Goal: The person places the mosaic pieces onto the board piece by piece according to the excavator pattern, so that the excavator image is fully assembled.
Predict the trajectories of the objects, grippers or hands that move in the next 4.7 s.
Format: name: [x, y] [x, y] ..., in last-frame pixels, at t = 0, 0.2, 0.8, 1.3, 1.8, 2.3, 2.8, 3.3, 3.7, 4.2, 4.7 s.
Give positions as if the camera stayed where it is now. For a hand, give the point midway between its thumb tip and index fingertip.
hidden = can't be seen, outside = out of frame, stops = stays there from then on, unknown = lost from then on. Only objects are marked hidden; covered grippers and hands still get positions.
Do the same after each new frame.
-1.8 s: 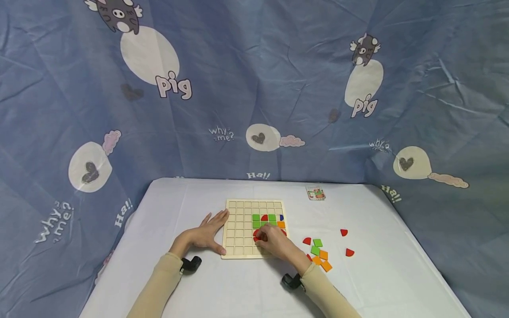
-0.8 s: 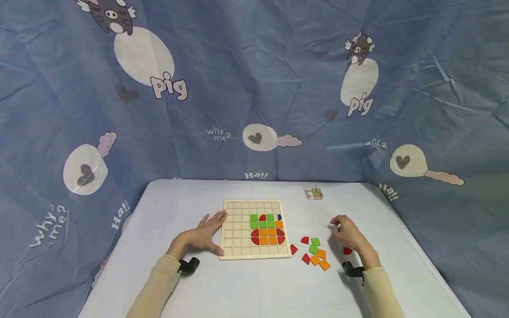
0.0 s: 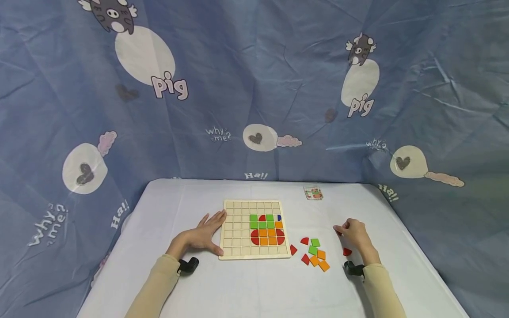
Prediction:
red quarter-circle tile: [340, 232] [339, 231] [336, 230] [310, 219] [263, 211] [255, 212] stops
right hand: [334, 229] [335, 225] [331, 231] [305, 221] [259, 211] [250, 211] [249, 211] [250, 210] [274, 217] [304, 243] [311, 255]

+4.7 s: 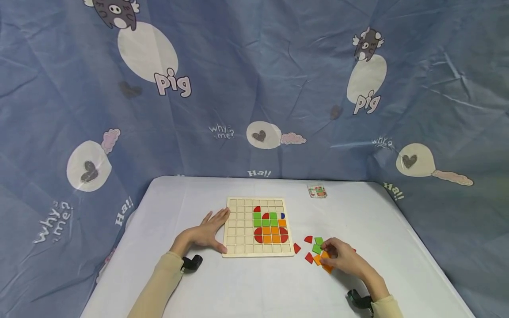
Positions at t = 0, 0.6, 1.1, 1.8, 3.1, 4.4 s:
orange square tile: [325, 254] [326, 256] [323, 253] [319, 239] [265, 209] [264, 209]
right hand: [315, 254] [324, 258] [317, 255] [313, 240] [259, 209] [291, 249]

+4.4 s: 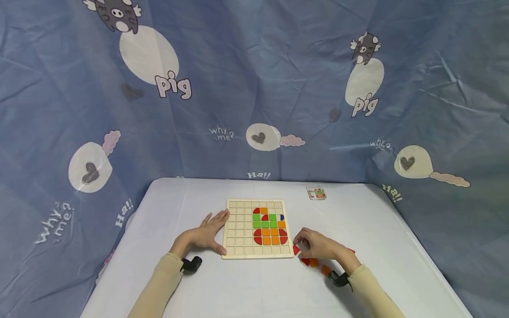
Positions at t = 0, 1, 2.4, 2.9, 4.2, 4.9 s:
red quarter-circle tile: [296, 250] [300, 234] [274, 208] stops
right hand: [291, 250] [293, 235] [267, 211] [267, 211] [301, 234] [320, 269]

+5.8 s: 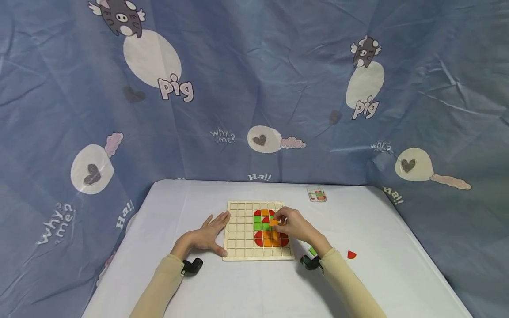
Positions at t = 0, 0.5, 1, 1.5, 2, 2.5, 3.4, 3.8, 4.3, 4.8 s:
orange square tile: [274, 222] [250, 217] stops
green square tile: [321, 245] [321, 245] [321, 245] [321, 245] [321, 245] [322, 246] [317, 241] [317, 242] [317, 242] [279, 222]
right hand: [268, 224] [244, 218] [243, 220] [254, 209] [295, 222] [315, 251] [310, 242] [313, 243] [313, 244] [274, 223]

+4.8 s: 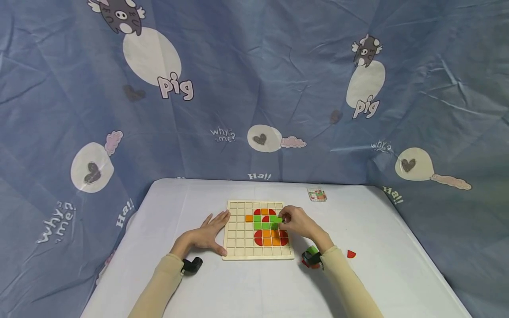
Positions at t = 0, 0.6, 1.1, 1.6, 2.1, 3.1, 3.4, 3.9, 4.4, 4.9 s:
green square tile: [278, 221] [241, 216] stops
red quarter-circle tile: [314, 233] [314, 233] [314, 233] [314, 233] [314, 232] [313, 230] [309, 226] [258, 213] [233, 215] [233, 218]
right hand: [274, 222] [236, 217] [235, 219] [244, 216] [296, 227] [309, 232] [303, 228] [253, 216] [228, 216] [229, 219]

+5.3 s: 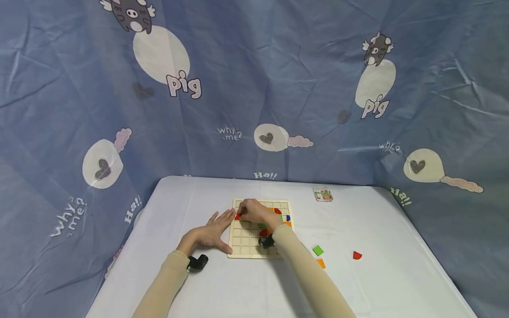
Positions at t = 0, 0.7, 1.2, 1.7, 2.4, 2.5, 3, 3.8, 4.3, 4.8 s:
green square tile: [318, 250] [318, 250] [318, 250] [320, 249] [280, 230] [269, 226] [240, 224] stops
right hand: [234, 217] [255, 223] [305, 246] [313, 251] [275, 231] [263, 228] [235, 224] [232, 224] [243, 222] [300, 248]

